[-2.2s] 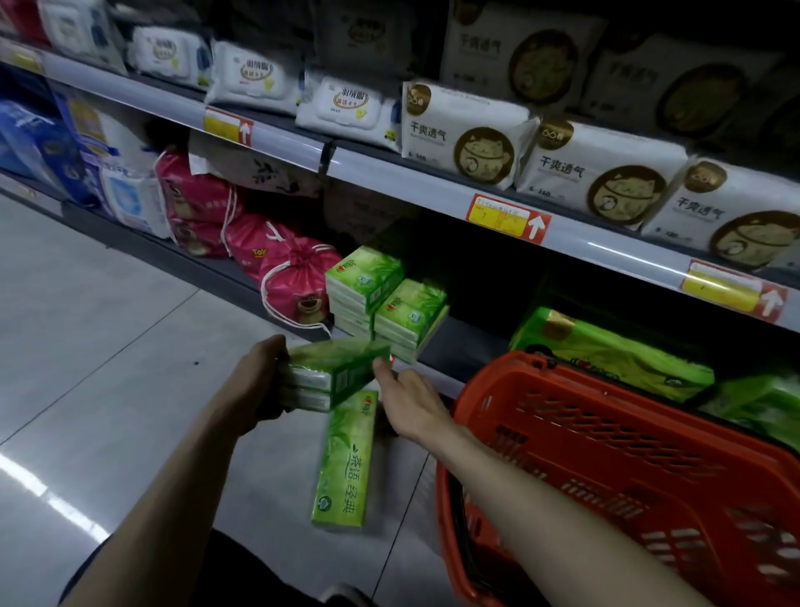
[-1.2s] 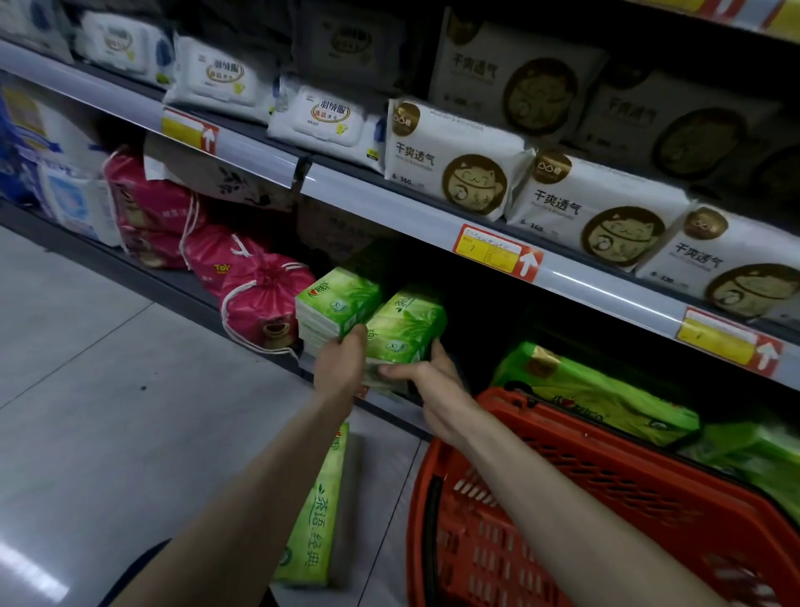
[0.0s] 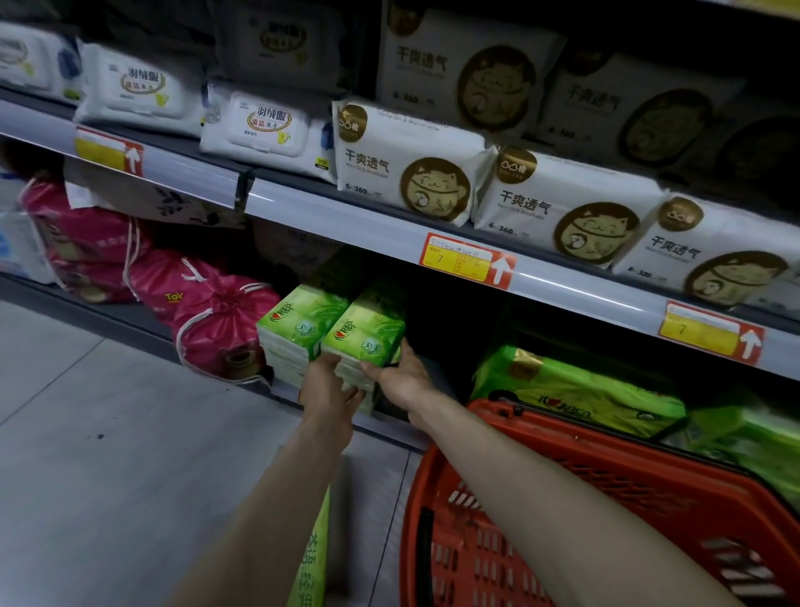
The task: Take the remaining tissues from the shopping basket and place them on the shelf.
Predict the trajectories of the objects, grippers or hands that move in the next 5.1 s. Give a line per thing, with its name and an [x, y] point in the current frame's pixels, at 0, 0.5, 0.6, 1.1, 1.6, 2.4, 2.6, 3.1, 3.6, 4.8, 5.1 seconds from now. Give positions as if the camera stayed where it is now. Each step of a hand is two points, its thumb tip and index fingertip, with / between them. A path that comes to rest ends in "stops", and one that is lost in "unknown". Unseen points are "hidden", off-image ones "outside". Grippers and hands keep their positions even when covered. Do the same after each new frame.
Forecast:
left hand: [338, 359]/[343, 360] [395, 365]/[397, 360] [418, 373]/[422, 370] outside outside outside outside outside outside outside/[577, 509] [637, 456]/[583, 429]
right hand: [353, 362]/[391, 338] [437, 365]/[435, 370] [468, 377]/[455, 386] outside outside outside outside outside unknown

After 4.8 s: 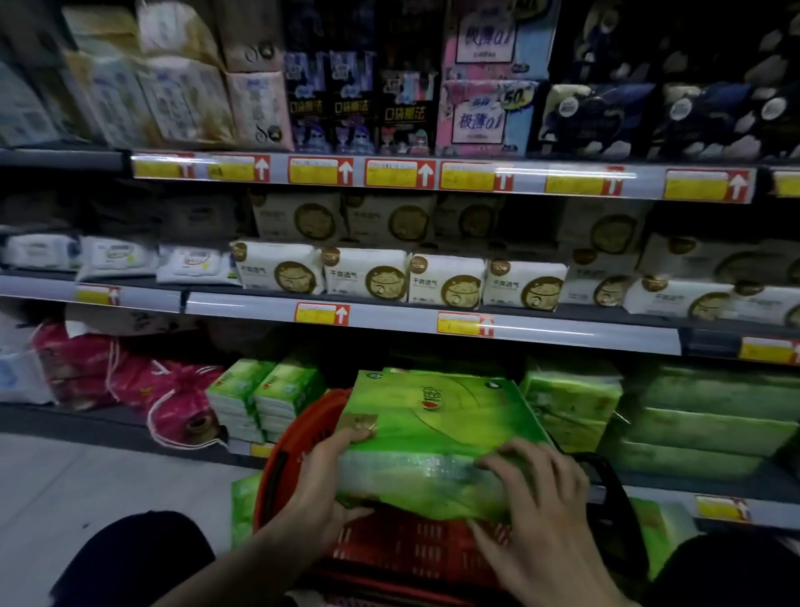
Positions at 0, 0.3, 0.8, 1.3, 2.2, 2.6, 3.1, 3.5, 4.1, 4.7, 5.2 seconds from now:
large bright green tissue pack: [435, 438] [437, 394] [452, 377] [449, 374] [445, 373] [444, 379] [451, 363] [451, 372] [456, 367] stops
left hand: [375, 435]/[371, 430] [381, 387]/[381, 390] [397, 375]/[397, 378] [378, 358]/[378, 371] [383, 356]/[386, 366] [404, 362]/[393, 384] [406, 355]/[405, 364] [377, 369]/[402, 381] [378, 344]/[407, 361] [406, 369]/[431, 379] [735, 397]/[773, 406]
right hand: [472, 541]/[480, 469] [487, 410]/[470, 466] [472, 383]/[466, 399] [476, 370]/[473, 386] [497, 374]/[498, 385] [473, 370]/[475, 390] [477, 349]/[480, 367] [508, 367]/[488, 376] [516, 359]/[492, 369] [537, 364]/[494, 369] outside/[764, 419]

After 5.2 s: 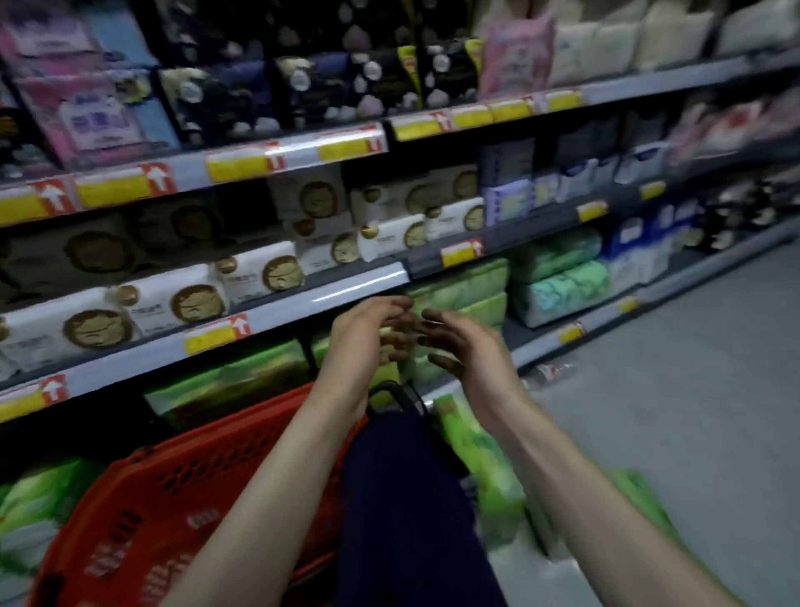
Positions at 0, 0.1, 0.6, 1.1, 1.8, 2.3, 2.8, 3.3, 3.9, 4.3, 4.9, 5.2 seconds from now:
slim green tissue pack with dark green side: hidden hidden [642, 564] [621, 551] [643, 467] [387, 354] [64, 512] [29, 514] outside outside outside outside
left hand: [391, 311]/[414, 307] [471, 327]/[493, 325] [593, 468]/[585, 477] [622, 582]/[614, 580] [627, 518]/[627, 526] [378, 422]/[398, 390] [52, 590]/[109, 534] outside/[6, 535] outside outside outside outside
right hand: [446, 317]/[422, 317] [500, 339]/[477, 339] [657, 536]/[657, 535] outside/[672, 596] [656, 526]/[666, 500] [388, 432]/[397, 385] [68, 547]/[68, 498] outside outside outside outside outside/[20, 466]

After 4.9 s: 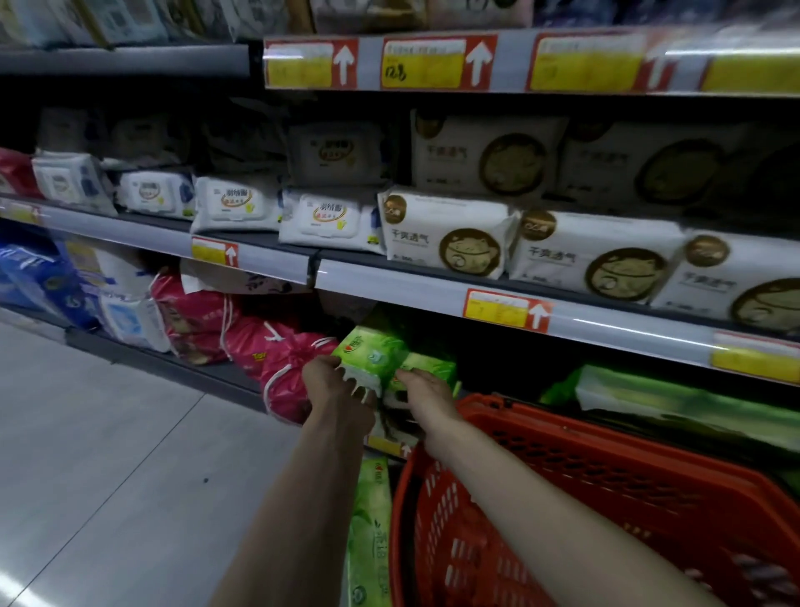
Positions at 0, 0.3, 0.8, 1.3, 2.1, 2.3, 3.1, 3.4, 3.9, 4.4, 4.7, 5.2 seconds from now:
left hand: [348, 355]/[358, 360] [400, 367]/[406, 365] [749, 472]/[771, 456] outside outside outside outside outside unknown
right hand: [395, 371]/[398, 373] [459, 362]/[459, 365] outside unknown

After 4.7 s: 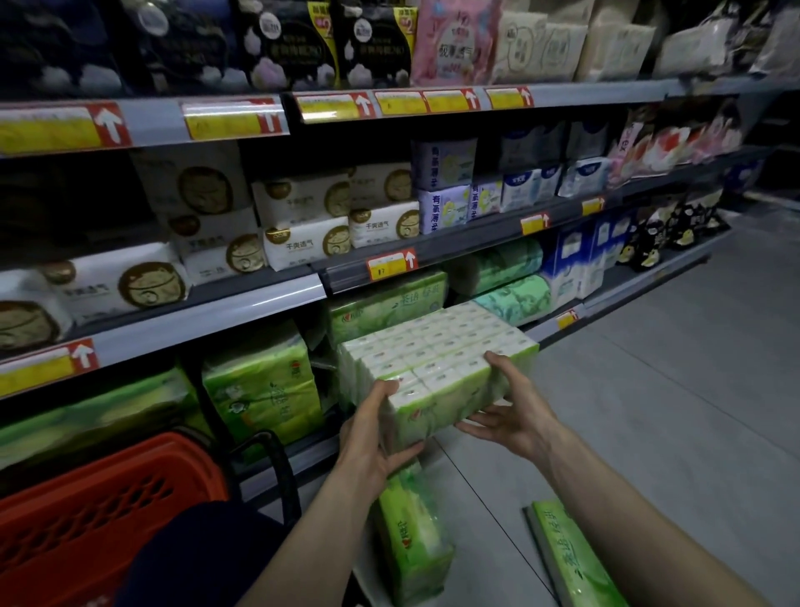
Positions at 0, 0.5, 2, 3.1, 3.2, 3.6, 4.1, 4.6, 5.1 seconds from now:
large green and white tissue multipack: [438, 367] [440, 338] [395, 311] [389, 307] stops
slim light green tissue pack: [572, 557] [572, 557] [572, 557] [572, 557] [572, 557] [572, 557] [572, 557] [574, 558] [551, 566]
left hand: [404, 384]/[395, 388] [402, 344]/[401, 357] [358, 352]/[350, 349] [362, 352]/[349, 340] [366, 355]/[354, 340] [374, 367]/[371, 362] [447, 425]/[449, 423] [535, 571]/[533, 582] outside/[523, 603]
right hand: [478, 359]/[482, 382] [470, 329]/[474, 349] [397, 327]/[431, 316] [373, 319]/[411, 300] [376, 319]/[412, 300] [409, 323]/[420, 317] [511, 475]/[519, 480] [592, 604]/outside outside

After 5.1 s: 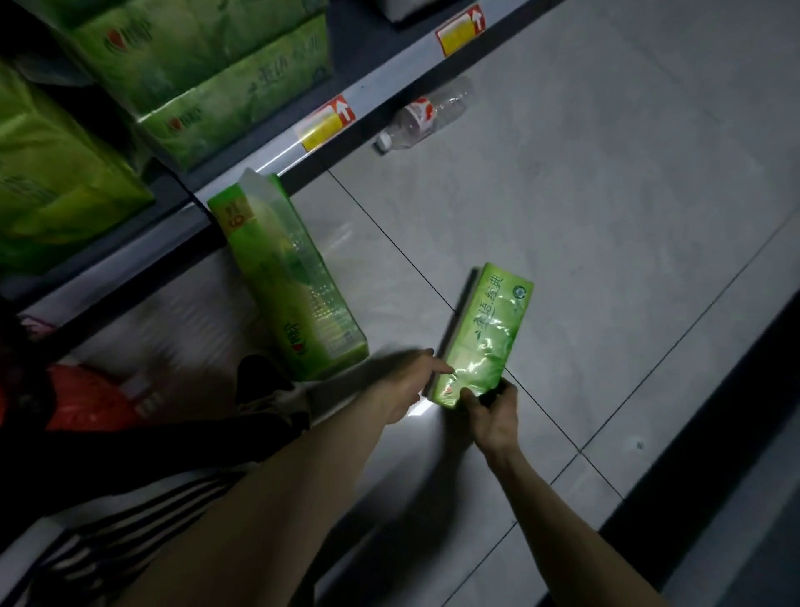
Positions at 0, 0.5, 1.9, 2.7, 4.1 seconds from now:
slim light green tissue pack: [485, 335] [423, 381] hidden hidden hidden
left hand: [449, 374]/[450, 363] [427, 380]/[418, 389] unknown
right hand: [463, 398]/[480, 384] [418, 430]/[432, 402] unknown

